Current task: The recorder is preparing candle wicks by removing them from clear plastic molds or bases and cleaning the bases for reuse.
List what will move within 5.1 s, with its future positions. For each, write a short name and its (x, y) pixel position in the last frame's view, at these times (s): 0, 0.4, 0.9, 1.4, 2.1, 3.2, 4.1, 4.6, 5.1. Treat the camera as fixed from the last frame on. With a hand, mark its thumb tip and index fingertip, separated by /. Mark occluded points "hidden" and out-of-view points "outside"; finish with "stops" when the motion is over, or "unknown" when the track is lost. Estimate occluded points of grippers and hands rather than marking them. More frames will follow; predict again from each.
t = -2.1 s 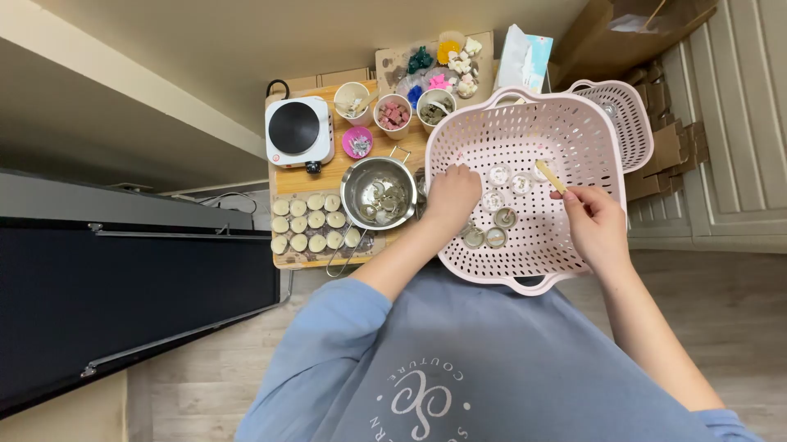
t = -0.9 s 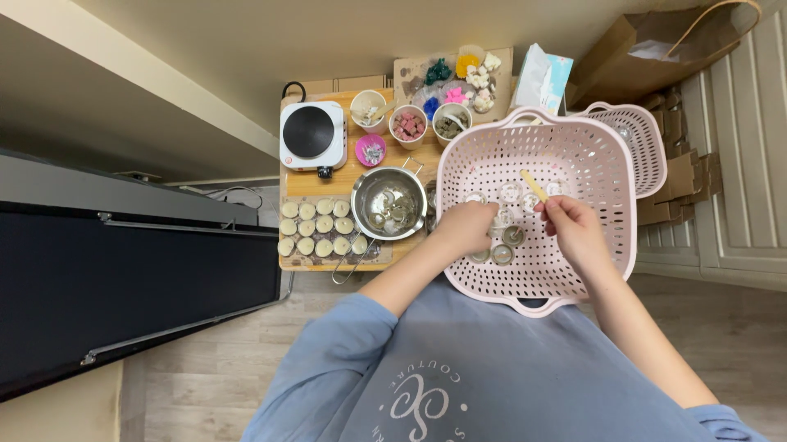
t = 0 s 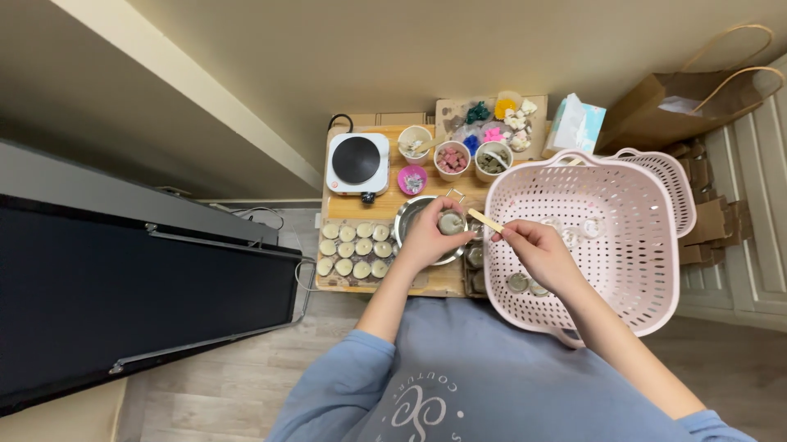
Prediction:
wooden craft stick: (486, 221) (449, 232) (433, 233) (426, 231) (424, 239) (430, 234) stops
clear tealight cup with gray wax: (451, 223) (429, 227) (425, 228) (418, 223) (423, 230) stops
left hand: (471, 236)/(458, 213) (445, 238)/(442, 222) (432, 235)/(432, 219) (429, 236)/(427, 218) (426, 238)/(428, 226) (414, 239)/(416, 220) (430, 241)/(429, 228) (429, 242)/(430, 229) (430, 247)/(432, 235)
right hand: (505, 233)/(494, 241) (465, 242)/(464, 240) (447, 239)/(455, 243) (440, 239)/(448, 239) (433, 243)/(435, 245) (441, 245)/(441, 242) (440, 248)/(437, 253) (438, 247)/(432, 255) (440, 244)/(438, 248)

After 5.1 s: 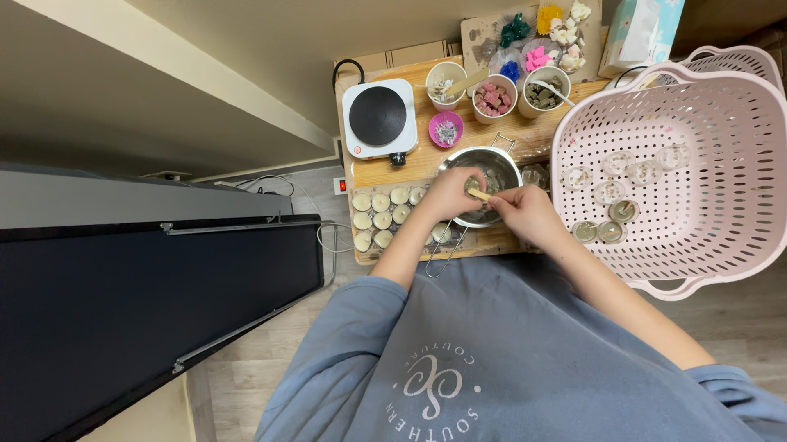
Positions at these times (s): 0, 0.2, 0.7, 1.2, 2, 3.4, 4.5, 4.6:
wooden craft stick: (481, 195) (482, 193) (479, 196) (475, 197) (466, 196) (480, 191) (512, 175) (522, 172)
left hand: (481, 203)/(481, 190) (489, 200)/(486, 186) (488, 205)/(483, 188) (474, 212)/(479, 198) (467, 214)/(473, 197) (470, 194)/(469, 170) (454, 191)/(455, 185) (460, 178)/(464, 178)
right hand: (493, 199)/(490, 203) (493, 201)/(488, 209) (491, 201)/(488, 205) (486, 203)/(482, 206) (475, 199)/(474, 207) (490, 200)/(491, 202) (528, 187)/(533, 187) (536, 189)/(540, 190)

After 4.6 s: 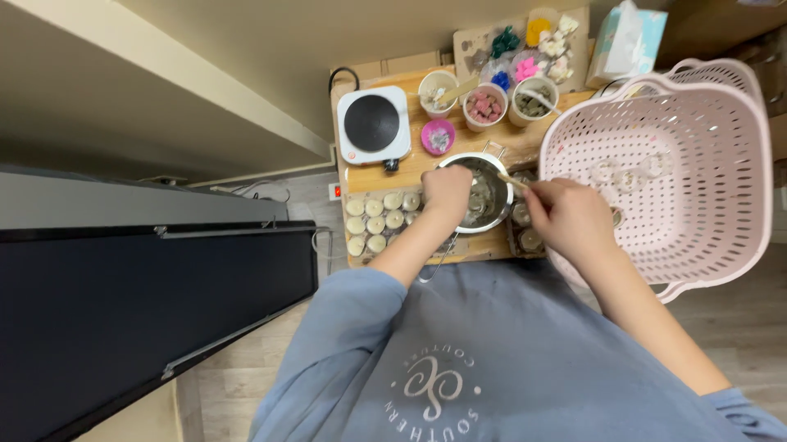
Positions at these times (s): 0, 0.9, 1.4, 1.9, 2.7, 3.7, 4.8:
wooden craft stick: (512, 180) (704, 175) (706, 173) (708, 173) (559, 189) (484, 211) (476, 215)
clear tealight cup with gray wax: (615, 216) (615, 216) (615, 216) (619, 217) (531, 195) (476, 201) (473, 204)
left hand: (453, 186)/(458, 186) (582, 182)/(594, 167) (602, 198)/(614, 179) (607, 223)/(628, 208) (551, 210)/(543, 181) (484, 208)/(485, 198) (484, 219)/(480, 207)
right hand: (525, 198)/(529, 198) (712, 193)/(696, 202) (717, 191)/(699, 201) (718, 191)/(700, 201) (588, 194)/(576, 198) (497, 216)/(498, 219) (485, 219)/(488, 222)

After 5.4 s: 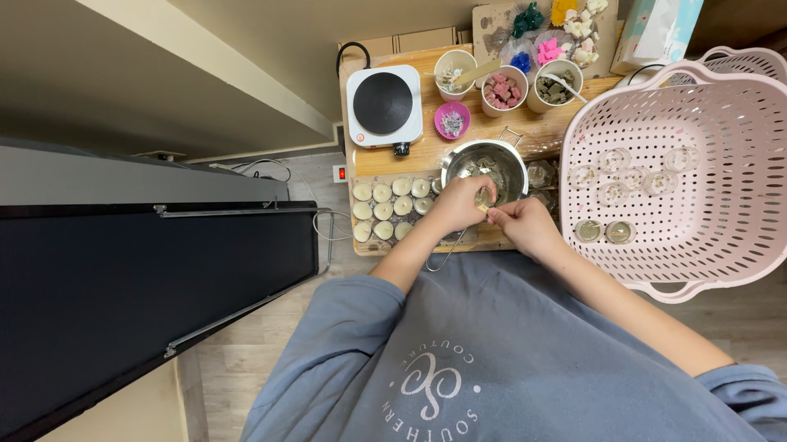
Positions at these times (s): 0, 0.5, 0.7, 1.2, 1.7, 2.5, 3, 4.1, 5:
large pink perforated basket: (675, 182) (675, 182) (675, 182) (675, 182) (675, 182) (679, 186) (740, 190) stops
wooden craft stick: (484, 210) (482, 199) (484, 199) (498, 197) (524, 182) (779, 174) (536, 176) (533, 182) (527, 181)
clear tealight cup with gray wax: (483, 198) (479, 191) hidden hidden hidden (543, 192) (524, 188) (510, 184) (503, 183)
left hand: (497, 215)/(492, 198) (487, 208)/(476, 189) (473, 195)/(463, 175) (462, 180)/(465, 165) (474, 167)/(478, 158) (553, 210)/(561, 173) (518, 196)/(530, 171) (512, 195)/(523, 172) (500, 195)/(512, 169)
right hand: (491, 213)/(491, 224) (486, 201)/(484, 214) (487, 202)/(484, 214) (506, 208)/(505, 210) (533, 200)/(525, 199) (730, 200)/(760, 203) (565, 195)/(563, 187) (551, 189)/(547, 191) (546, 189)/(540, 190)

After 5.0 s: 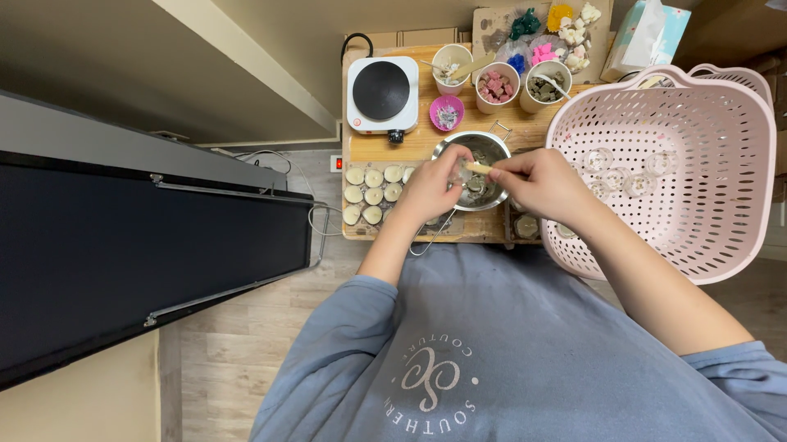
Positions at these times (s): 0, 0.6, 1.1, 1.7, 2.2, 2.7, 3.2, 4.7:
wooden craft stick: (480, 168) (606, 166) (730, 164) outside outside outside stops
clear tealight cup with gray wax: (460, 171) (444, 160) (572, 174) (599, 198) (618, 215) stops
left hand: (457, 183)/(467, 157) (449, 174)/(448, 145) (574, 196)/(578, 159) (632, 224)/(667, 183) (484, 192)/(479, 191) (499, 173)/(496, 174) (496, 177)/(495, 177) (520, 181)/(510, 185)
right hand: (495, 176)/(492, 178) (500, 203)/(500, 195) (684, 182)/(712, 197) (735, 237)/(762, 246) (734, 239)/(767, 249) (739, 250)/(773, 259) stops

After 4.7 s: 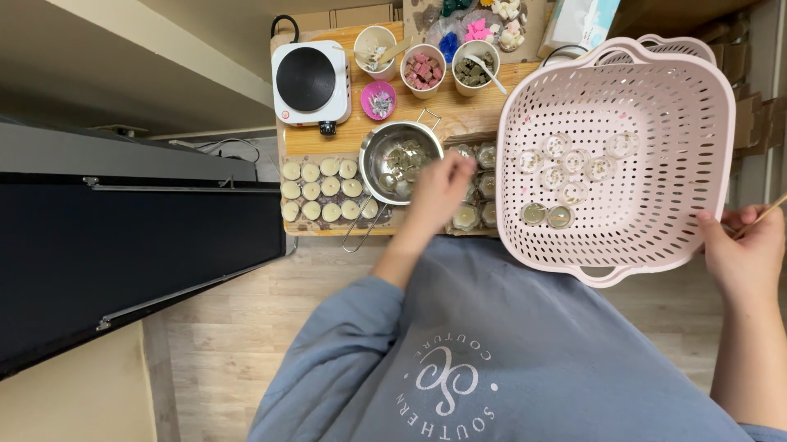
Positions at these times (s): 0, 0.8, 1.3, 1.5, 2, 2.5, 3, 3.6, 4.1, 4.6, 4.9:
large pink perforated basket: (615, 162) (607, 144) (585, 142) (582, 140) stops
wooden craft stick: (769, 211) (605, 71) (532, 106) (510, 116) (465, 138) (463, 136) (465, 139) (469, 141) (466, 136) stops
left hand: (473, 165)/(465, 169) (530, 213)/(502, 176) (530, 218)/(504, 180) (529, 219)/(503, 181) (532, 217)/(505, 180) stops
right hand: (706, 219)/(738, 229) (593, 93)/(595, 92) (486, 121)/(490, 119) (487, 120)/(489, 119) (488, 120)/(492, 118) (489, 119)/(492, 117) (489, 121)/(492, 120) (489, 124)/(489, 123) (485, 122)/(488, 120) stops

